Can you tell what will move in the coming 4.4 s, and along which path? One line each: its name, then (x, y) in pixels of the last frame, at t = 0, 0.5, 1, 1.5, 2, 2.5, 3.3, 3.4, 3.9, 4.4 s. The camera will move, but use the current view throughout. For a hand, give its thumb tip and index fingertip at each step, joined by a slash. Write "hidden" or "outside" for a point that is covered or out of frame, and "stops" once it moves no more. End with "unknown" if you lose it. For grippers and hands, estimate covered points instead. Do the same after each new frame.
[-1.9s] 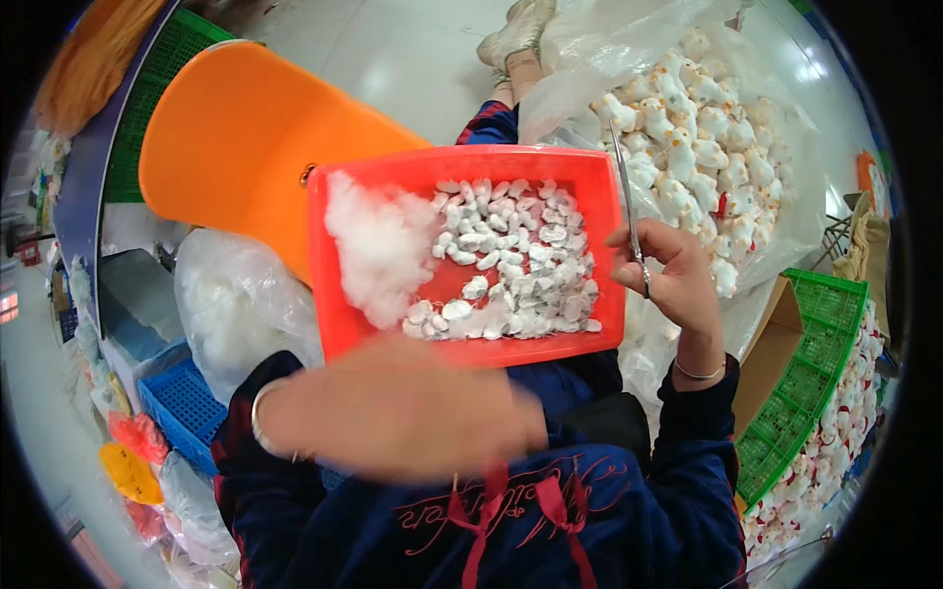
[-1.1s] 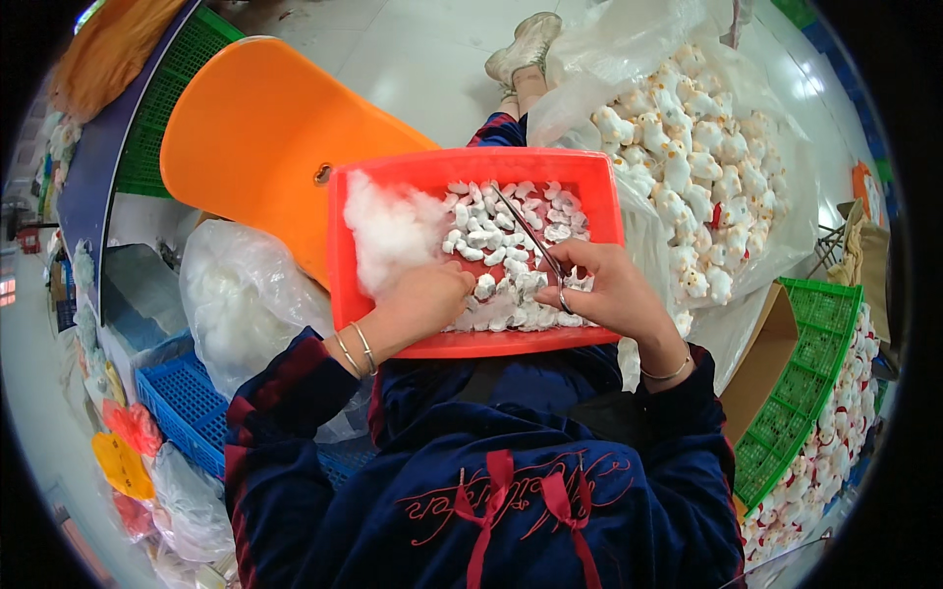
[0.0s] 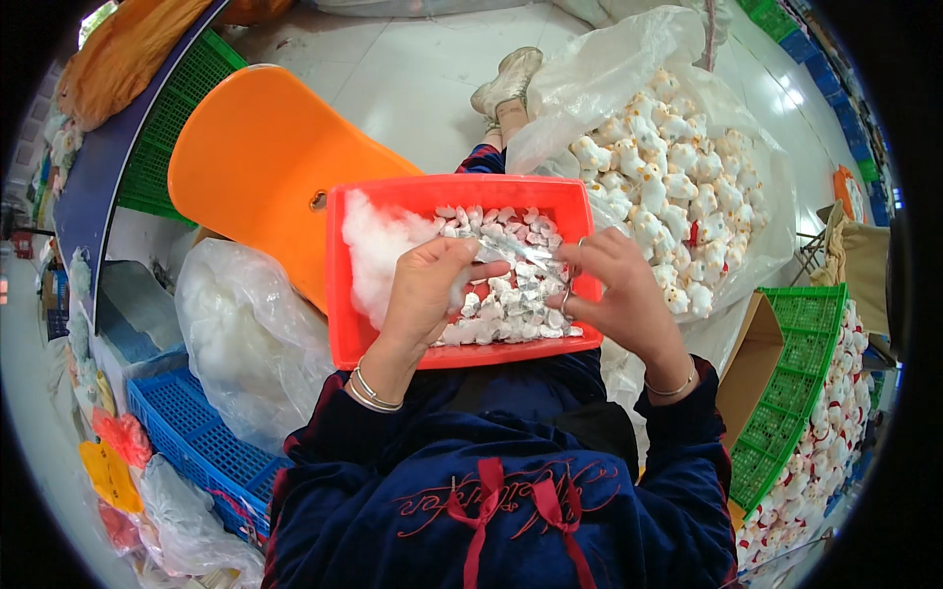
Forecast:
metal forceps: (528, 259) (526, 269) (525, 271) (527, 279) (525, 284) (524, 289) (521, 282) (518, 285) (533, 317) (550, 302)
small white fabric toy part: (476, 247) (479, 250) (474, 242) (474, 250) (480, 251) (483, 255) (477, 249) (468, 251) (488, 296) (498, 272)
left hand: (470, 241)/(480, 251) (467, 238)/(481, 249) (461, 239)/(475, 241) (462, 240)/(478, 253) (473, 245)/(475, 247) (475, 248)/(474, 247) (472, 255)/(472, 250) (461, 248)/(462, 240) (487, 294)/(483, 297) (488, 305)/(501, 237)
right hand: (558, 299)/(558, 259) (561, 317)/(562, 276) (562, 322)/(565, 292) (560, 328)/(562, 299) (546, 340)/(552, 315) (539, 355)/(550, 316) (537, 337)/(544, 306) (544, 338)/(551, 311) (560, 364)/(561, 333) (577, 352)/(578, 328)

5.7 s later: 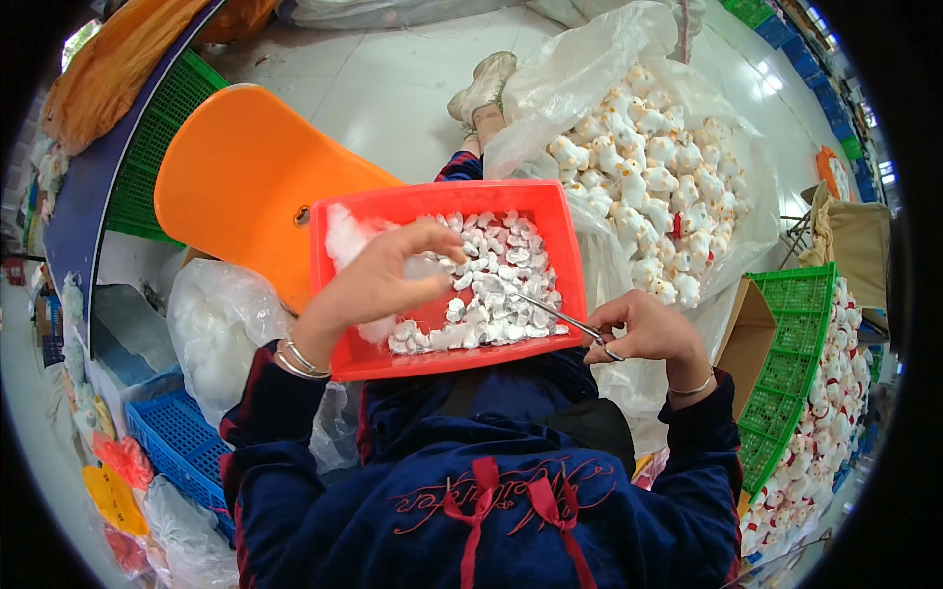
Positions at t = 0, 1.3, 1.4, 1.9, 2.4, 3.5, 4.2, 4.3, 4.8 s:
metal forceps: (557, 314) (545, 300) (534, 307) (528, 299) (526, 298) (513, 303) (528, 337) (524, 336) (548, 320)
small white fabric toy part: (498, 284) (485, 267) (482, 269) (477, 268) (484, 263) (473, 272) (481, 314) (475, 311) (490, 292)
left hand: (442, 278)/(458, 248) (477, 260)/(479, 263) (472, 260)/(474, 260) (468, 259)/(476, 260) (474, 261)/(483, 264) (465, 274)/(469, 257) (473, 316)/(469, 315) (471, 319)/(470, 314) (438, 303)/(443, 285)
right hand: (587, 360)/(592, 347) (586, 338)/(585, 304) (578, 352)/(578, 315) (565, 346)/(562, 319) (541, 350)/(546, 322) (526, 361)/(536, 336) (555, 383)/(562, 367) (554, 384)/(561, 368) (581, 374)/(593, 360)

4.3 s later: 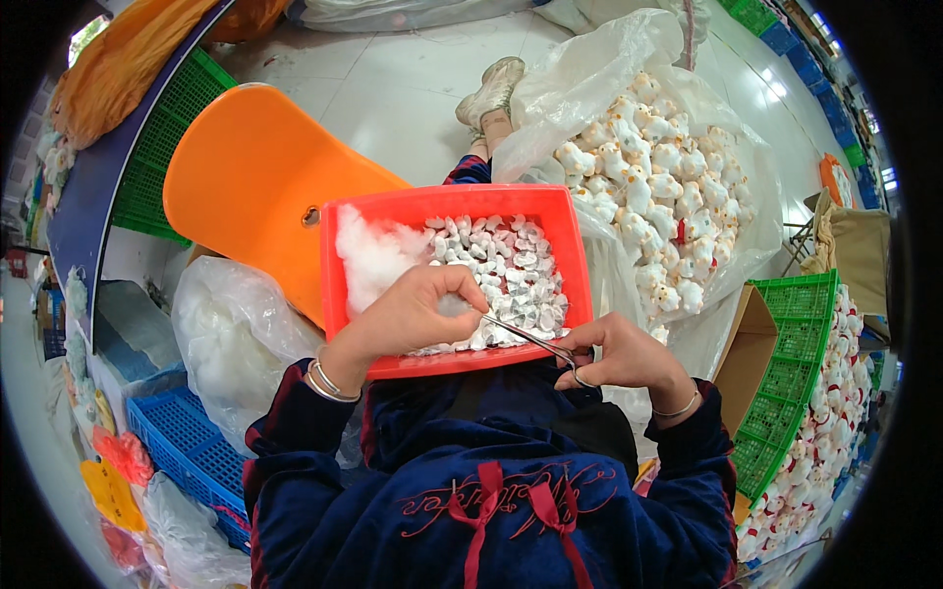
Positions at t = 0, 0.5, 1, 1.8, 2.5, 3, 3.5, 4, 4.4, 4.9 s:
metal forceps: (530, 339) (555, 323) (546, 315) (466, 282) (478, 288) (495, 293) (507, 306) (518, 297) (513, 300) (501, 287)
small white fabric toy part: (483, 312) (498, 294) (493, 283) (421, 244) (379, 268) (419, 273) (445, 278) (458, 274) (453, 280) (443, 274)
small tuft of white stuffing: hidden hidden hidden (419, 279) (420, 278) (443, 275) (463, 286) (478, 275) (474, 278) (461, 271)
left hand: (479, 321)/(479, 315) (447, 304)/(452, 287) (491, 284)/(490, 291) (406, 247)/(415, 231) (376, 273)/(383, 260) (418, 280)/(426, 263) (440, 293)/(453, 283) (459, 283)/(463, 270) (457, 286)/(463, 279) (446, 278)/(449, 272)
right hand: (560, 386)/(567, 370) (586, 377)/(598, 363) (576, 369)/(591, 355) (505, 325)/(497, 280) (516, 319)/(508, 294) (527, 328)/(524, 300) (543, 339)/(534, 310) (538, 332)/(533, 293) (541, 335)/(534, 300) (547, 325)/(540, 270)

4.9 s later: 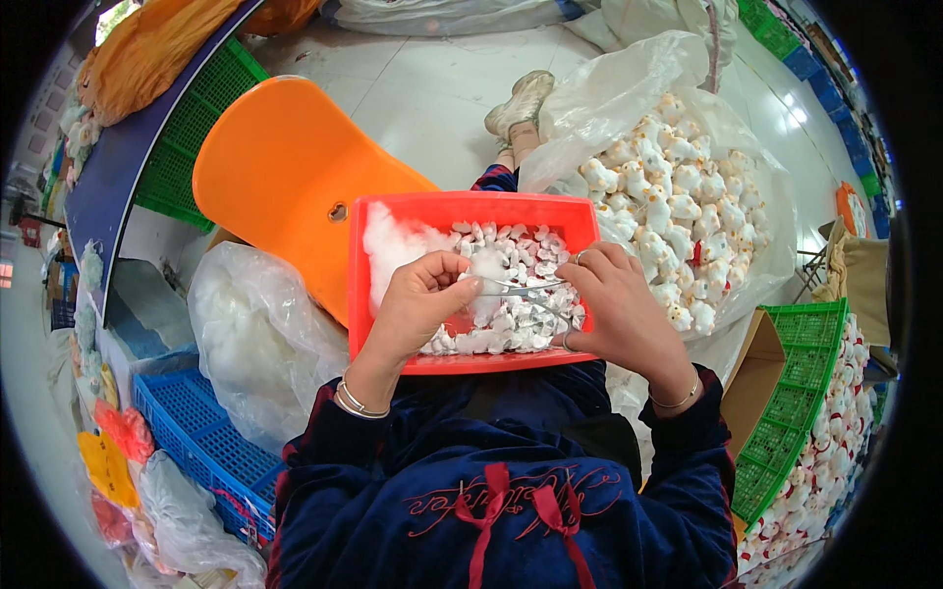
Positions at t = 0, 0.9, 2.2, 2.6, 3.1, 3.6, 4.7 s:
small white fabric toy part: (469, 277) (477, 275) (479, 279) (488, 284) (480, 269) (459, 263) (486, 279)
small tuft of white stuffing: (486, 275) (493, 275) (491, 289) (494, 299) (487, 283) (471, 276) (491, 284)
left hand: (472, 281)/(474, 276) (479, 283)/(484, 278) (473, 279)/(475, 276) (483, 289)/(488, 283) (473, 273)/(478, 270) (458, 260)/(464, 263) (479, 277)/(484, 273)
right hand: (565, 334)/(562, 279) (561, 337)/(558, 303) (579, 330)/(573, 275) (574, 331)/(567, 298) (578, 323)/(573, 286) (575, 322)/(571, 266) (569, 329)/(564, 296)

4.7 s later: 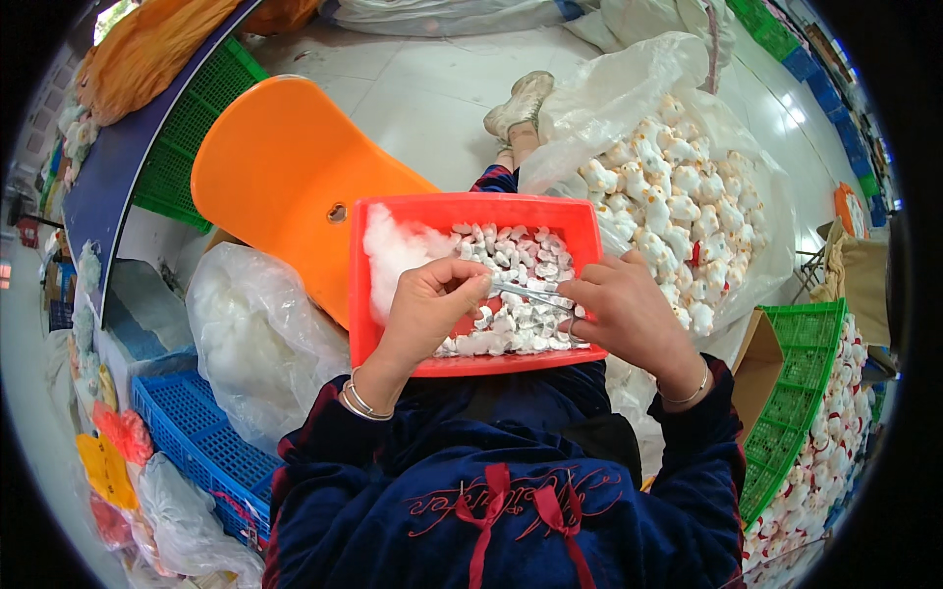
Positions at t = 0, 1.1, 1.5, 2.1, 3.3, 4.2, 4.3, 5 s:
metal forceps: (533, 294) (555, 329) (511, 317) (529, 318) (562, 288) (543, 282) (534, 284) (547, 285)
small white fabric toy part: (488, 281) (429, 277) (442, 241) (440, 237) (471, 265) (474, 271) (475, 270) (492, 268)
large tuft of white stuffing: hidden (472, 300) (456, 277) (463, 305) (472, 298) (470, 333) stops
left hand: (481, 278)/(485, 275) (426, 275)/(423, 280) (424, 236)/(434, 226) (416, 227)/(434, 227) (477, 273)/(481, 272) (482, 273)/(485, 262) (485, 275)/(487, 262) (476, 267)/(490, 259)
right hand: (571, 331)/(566, 298) (590, 358)/(566, 325) (544, 350)/(542, 321) (554, 376)/(537, 314) (596, 329)/(591, 270) (585, 326)/(582, 271) (582, 324)/(578, 279) (579, 321)/(576, 289)

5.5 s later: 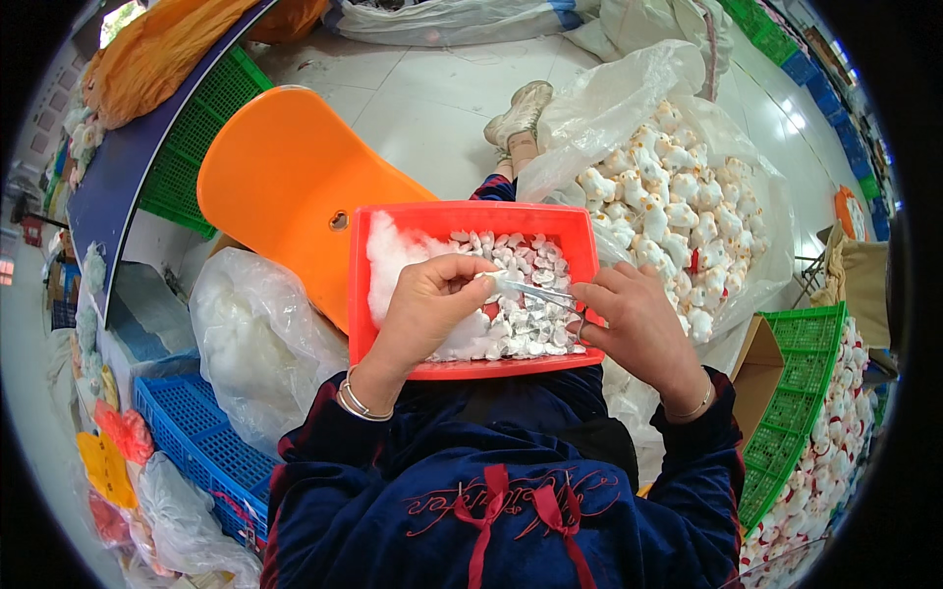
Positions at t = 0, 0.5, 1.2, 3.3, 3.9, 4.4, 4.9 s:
metal forceps: (539, 293) (535, 289) (539, 286) (529, 293) (530, 286) (531, 295) (503, 316)
small white fabric toy part: (491, 278) (479, 275) (484, 270) (472, 274) (479, 273) (485, 273) (485, 249)
left hand: (490, 282)/(495, 270) (486, 282)/(487, 268) (486, 280)/(488, 263) (472, 275)/(478, 271) (465, 269)/(476, 264) (474, 274)/(481, 264) (481, 265)/(480, 251)
right hand: (578, 333)/(575, 300) (583, 335)/(583, 287) (587, 333)/(586, 296) (573, 338)/(571, 288) (566, 331)/(559, 267) (566, 339)/(563, 302) (486, 367)/(492, 359)

